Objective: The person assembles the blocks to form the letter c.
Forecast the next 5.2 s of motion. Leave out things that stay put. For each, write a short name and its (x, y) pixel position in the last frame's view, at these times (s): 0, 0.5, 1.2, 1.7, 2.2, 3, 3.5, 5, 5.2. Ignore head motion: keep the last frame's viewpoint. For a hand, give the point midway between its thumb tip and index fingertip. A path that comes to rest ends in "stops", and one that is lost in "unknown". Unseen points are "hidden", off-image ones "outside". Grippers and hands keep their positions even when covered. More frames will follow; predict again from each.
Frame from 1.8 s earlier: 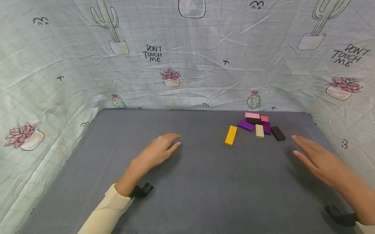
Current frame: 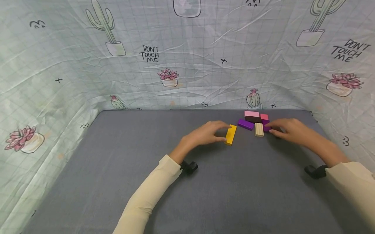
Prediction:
right hand: (268, 130) (261, 132) (260, 134) stops

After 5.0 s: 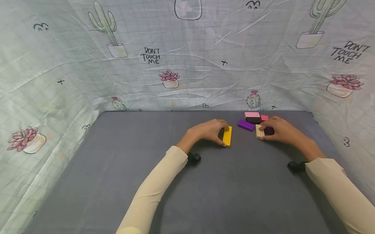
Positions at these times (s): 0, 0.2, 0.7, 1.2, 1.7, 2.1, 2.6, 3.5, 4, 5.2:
yellow block: (227, 136) (226, 135) (222, 134) (214, 132) (205, 132) (200, 133) (194, 134) (183, 135) (177, 134) (175, 134)
natural wood block: (260, 131) (259, 132) (259, 131) (259, 132) (257, 134) (253, 134) (250, 135) (245, 136) (243, 137) (232, 139)
left hand: (226, 138) (225, 138) (221, 137) (212, 136) (204, 135) (199, 137) (192, 139) (181, 140) (174, 139) (173, 138)
right hand: (260, 136) (260, 137) (261, 136) (262, 139) (260, 141) (256, 142) (254, 143) (250, 145) (246, 145) (235, 146)

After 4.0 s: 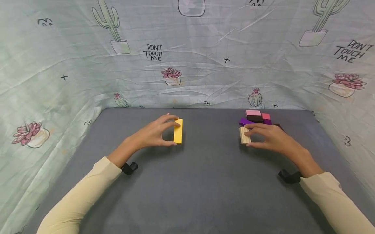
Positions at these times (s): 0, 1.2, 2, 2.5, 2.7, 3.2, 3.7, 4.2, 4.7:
natural wood block: (244, 135) (233, 137) (224, 141) (219, 142) (218, 142) (209, 145) (201, 152) (199, 151) (189, 150)
right hand: (247, 143) (236, 144) (225, 147) (221, 147) (220, 147) (210, 150) (202, 155) (202, 156) (192, 153)

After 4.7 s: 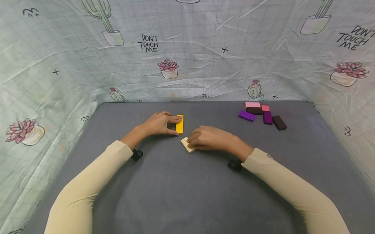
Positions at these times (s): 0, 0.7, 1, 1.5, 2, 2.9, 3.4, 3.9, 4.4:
natural wood block: (187, 145) (184, 143) stops
right hand: (190, 148) (186, 147) (184, 144) stops

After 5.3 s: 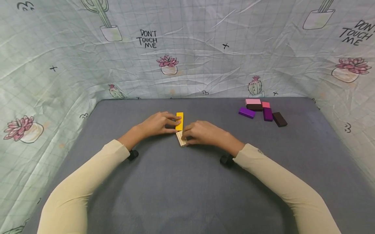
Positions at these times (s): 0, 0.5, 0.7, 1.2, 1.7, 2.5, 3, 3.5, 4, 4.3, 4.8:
right hand: (183, 142) (189, 139) (194, 137) (210, 130) (226, 124) (250, 118) (251, 114) (249, 115) (251, 116) (249, 117) (246, 120)

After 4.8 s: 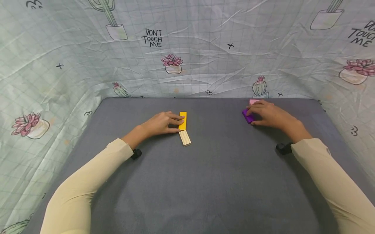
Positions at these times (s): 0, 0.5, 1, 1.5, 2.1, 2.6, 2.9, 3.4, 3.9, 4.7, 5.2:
violet block: (248, 116) (246, 118) (247, 118) (246, 116) (244, 117) (241, 118) (237, 118) (228, 116) (224, 116) (215, 114) (206, 111)
right hand: (250, 120) (245, 121) (245, 121) (243, 118) (241, 119) (238, 120) (234, 119) (225, 119) (220, 117) (212, 115) (202, 112)

